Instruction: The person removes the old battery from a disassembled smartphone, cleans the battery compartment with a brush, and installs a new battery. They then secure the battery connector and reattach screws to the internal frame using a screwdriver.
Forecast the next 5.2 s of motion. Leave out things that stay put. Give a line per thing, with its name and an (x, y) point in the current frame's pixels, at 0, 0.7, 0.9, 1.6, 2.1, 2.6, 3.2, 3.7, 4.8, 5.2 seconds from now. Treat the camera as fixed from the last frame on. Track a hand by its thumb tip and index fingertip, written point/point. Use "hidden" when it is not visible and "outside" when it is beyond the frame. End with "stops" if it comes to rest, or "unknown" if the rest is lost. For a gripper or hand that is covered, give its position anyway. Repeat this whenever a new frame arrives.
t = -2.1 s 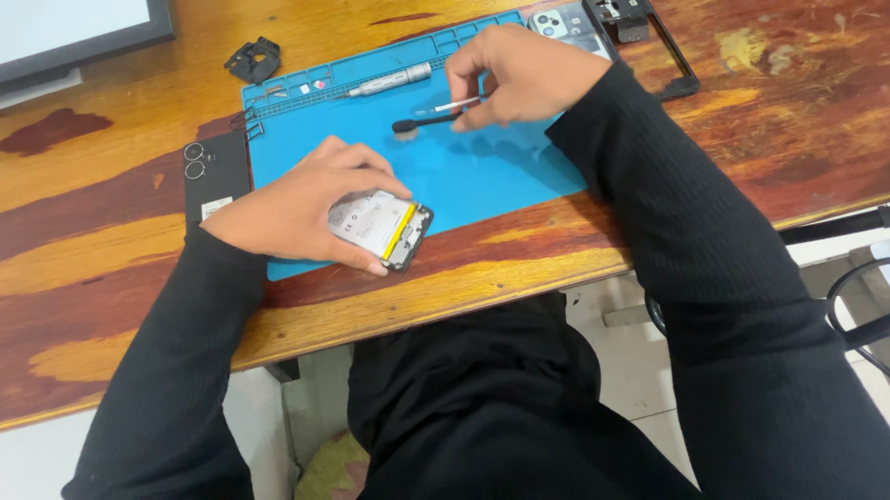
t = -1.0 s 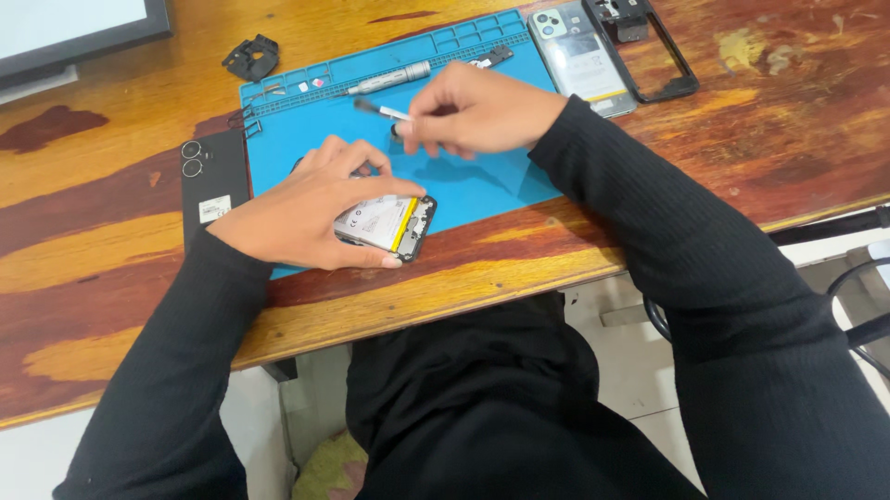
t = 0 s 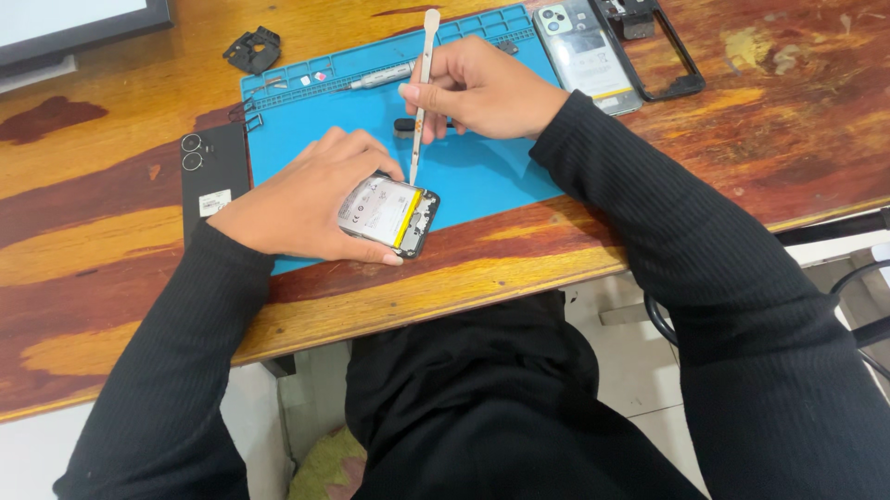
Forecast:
left hand: (390, 268)/(394, 186) (390, 270)/(406, 185) stops

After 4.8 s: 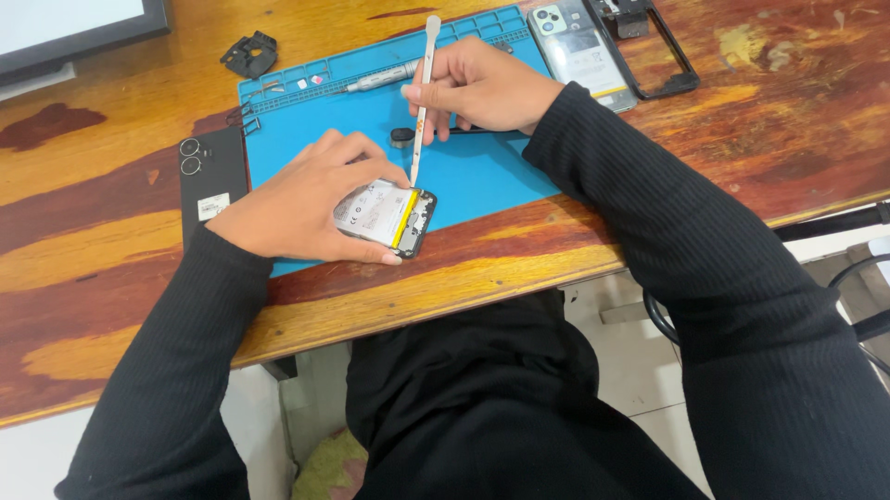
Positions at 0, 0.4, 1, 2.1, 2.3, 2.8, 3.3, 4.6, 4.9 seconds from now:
flat metal pry tool: (423, 103) (425, 103) (429, 104) (423, 95) (419, 99) (421, 101) (424, 99) (429, 141) (429, 141)
right hand: (409, 92)/(414, 113) (410, 95)/(419, 118) (414, 92)/(423, 115) (408, 88)/(415, 107) (407, 93)/(411, 110) (407, 97)/(413, 110) (411, 92)/(417, 107) (429, 189)/(434, 183) (428, 189)/(433, 184)

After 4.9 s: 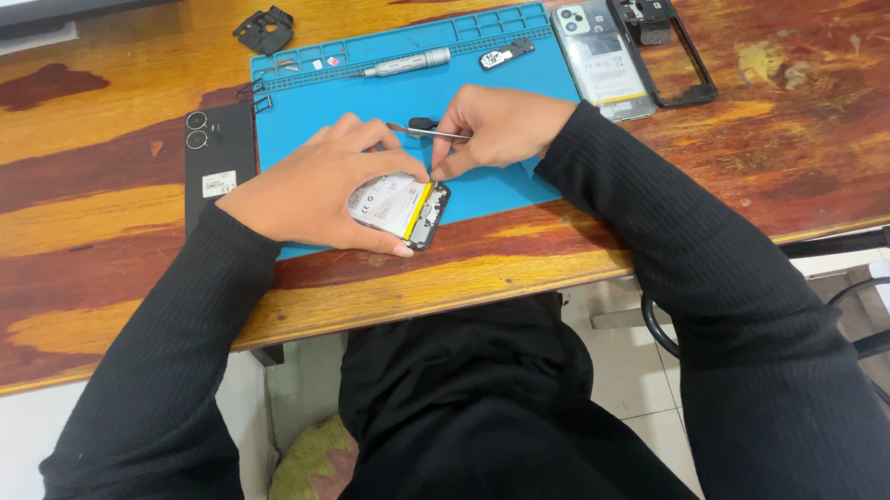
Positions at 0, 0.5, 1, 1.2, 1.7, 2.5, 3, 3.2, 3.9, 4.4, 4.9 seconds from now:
flat metal pry tool: (445, 135) (446, 136) (447, 136) (449, 136) (451, 135) (454, 133) (453, 134) (451, 133) (455, 134) (461, 134) (497, 55)
left hand: (398, 259)/(420, 185) (398, 260)/(423, 183) (404, 259)/(404, 176) (404, 261)/(405, 176) (405, 262)/(407, 177) (401, 261)/(417, 181) (402, 261)/(406, 177) (403, 262)/(404, 177) (403, 260)/(405, 177) (403, 261)/(407, 176) (383, 251)/(392, 171)
right hand: (441, 182)/(446, 178) (440, 183)/(445, 178) (435, 181)/(440, 178) (434, 181)/(443, 177) (437, 183)/(439, 181) (433, 180)/(439, 180) (424, 178)/(434, 178) (424, 179)/(434, 177) (435, 182)/(440, 181) (437, 184)/(446, 181) (482, 70)/(491, 64)

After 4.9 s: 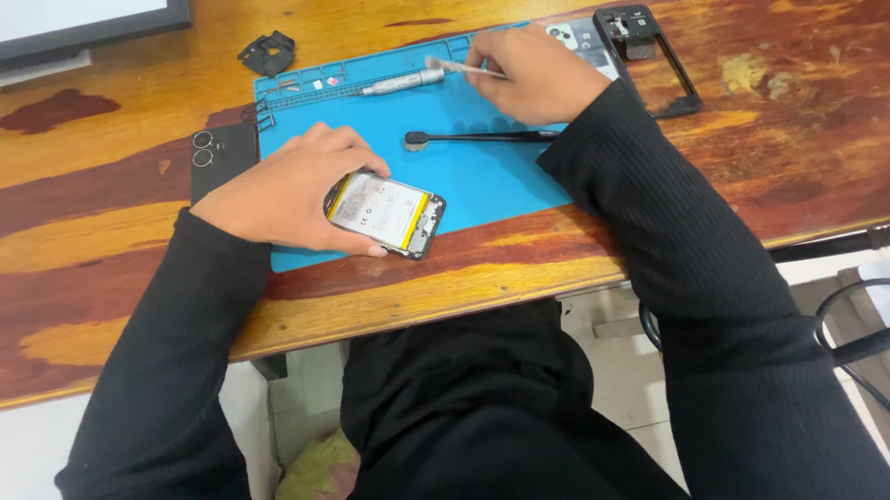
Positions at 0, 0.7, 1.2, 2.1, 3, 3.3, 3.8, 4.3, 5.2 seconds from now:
opened smartphone with white battery: (366, 206) (384, 203) (384, 203) (389, 206) (389, 229) stops
flat metal pry tool: (476, 69) (469, 142) stops
small black and silver speaker module: (494, 67) (494, 67) (502, 83) (408, 125) (367, 159) (379, 160) (380, 155) (449, 97) (476, 98)
left hand: (374, 259)/(383, 180) (375, 173)/(345, 119) (342, 144)/(317, 109) (390, 252)/(376, 173) (383, 178)/(376, 143) (377, 168)/(376, 148) (370, 134)/(371, 139) (366, 152)/(365, 137) (330, 129)/(314, 124)
right hand: (469, 81)/(478, 74) (534, 48)/(529, 37) (516, 82)/(521, 69) (427, 108)/(422, 102) (398, 136)/(390, 133) (396, 139)/(391, 139) (399, 137)/(394, 138) (463, 77)/(460, 73) (490, 100)/(492, 74)

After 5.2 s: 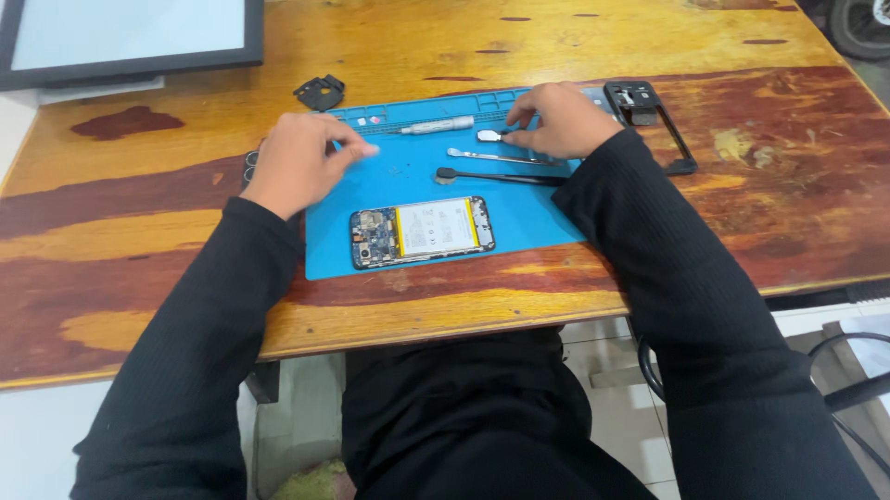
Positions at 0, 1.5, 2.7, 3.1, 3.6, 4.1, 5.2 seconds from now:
black plastic phone midframe: (651, 128) (651, 128) (450, 216) (446, 219) (426, 229) stops
left hand: (374, 150)/(359, 145) (326, 164)/(288, 116) (388, 255)/(406, 151) (384, 259)/(403, 163) (369, 279)/(381, 203) (370, 276)/(376, 209) (367, 274)/(372, 207)
right hand: (507, 141)/(509, 121) (588, 85)/(621, 55) (431, 250)/(393, 147) (440, 259)/(408, 167) (451, 269)/(423, 199) (457, 269)/(422, 196) (480, 266)/(449, 189)

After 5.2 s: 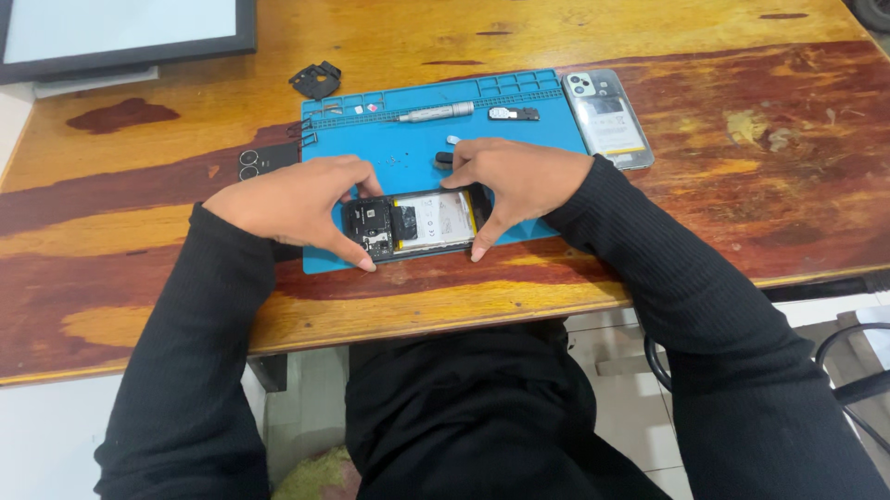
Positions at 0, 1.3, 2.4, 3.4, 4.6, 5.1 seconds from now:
opened smartphone with white battery: (417, 224) (417, 221) (395, 111) (407, 134) (376, 189) (388, 197)
black plastic phone midframe: (417, 224) (416, 220) (394, 111) (407, 134) (375, 189) (386, 198)
left hand: (367, 269)/(370, 201) (372, 266)/(373, 193) (308, 87)/(340, 110) (330, 87)/(347, 125) (361, 150)/(325, 165) (367, 178)/(345, 177)
right hand: (481, 259)/(449, 181) (475, 256)/(454, 176) (470, 99)/(454, 81) (467, 84)/(474, 116) (384, 209)/(424, 206) (379, 214)/(419, 201)

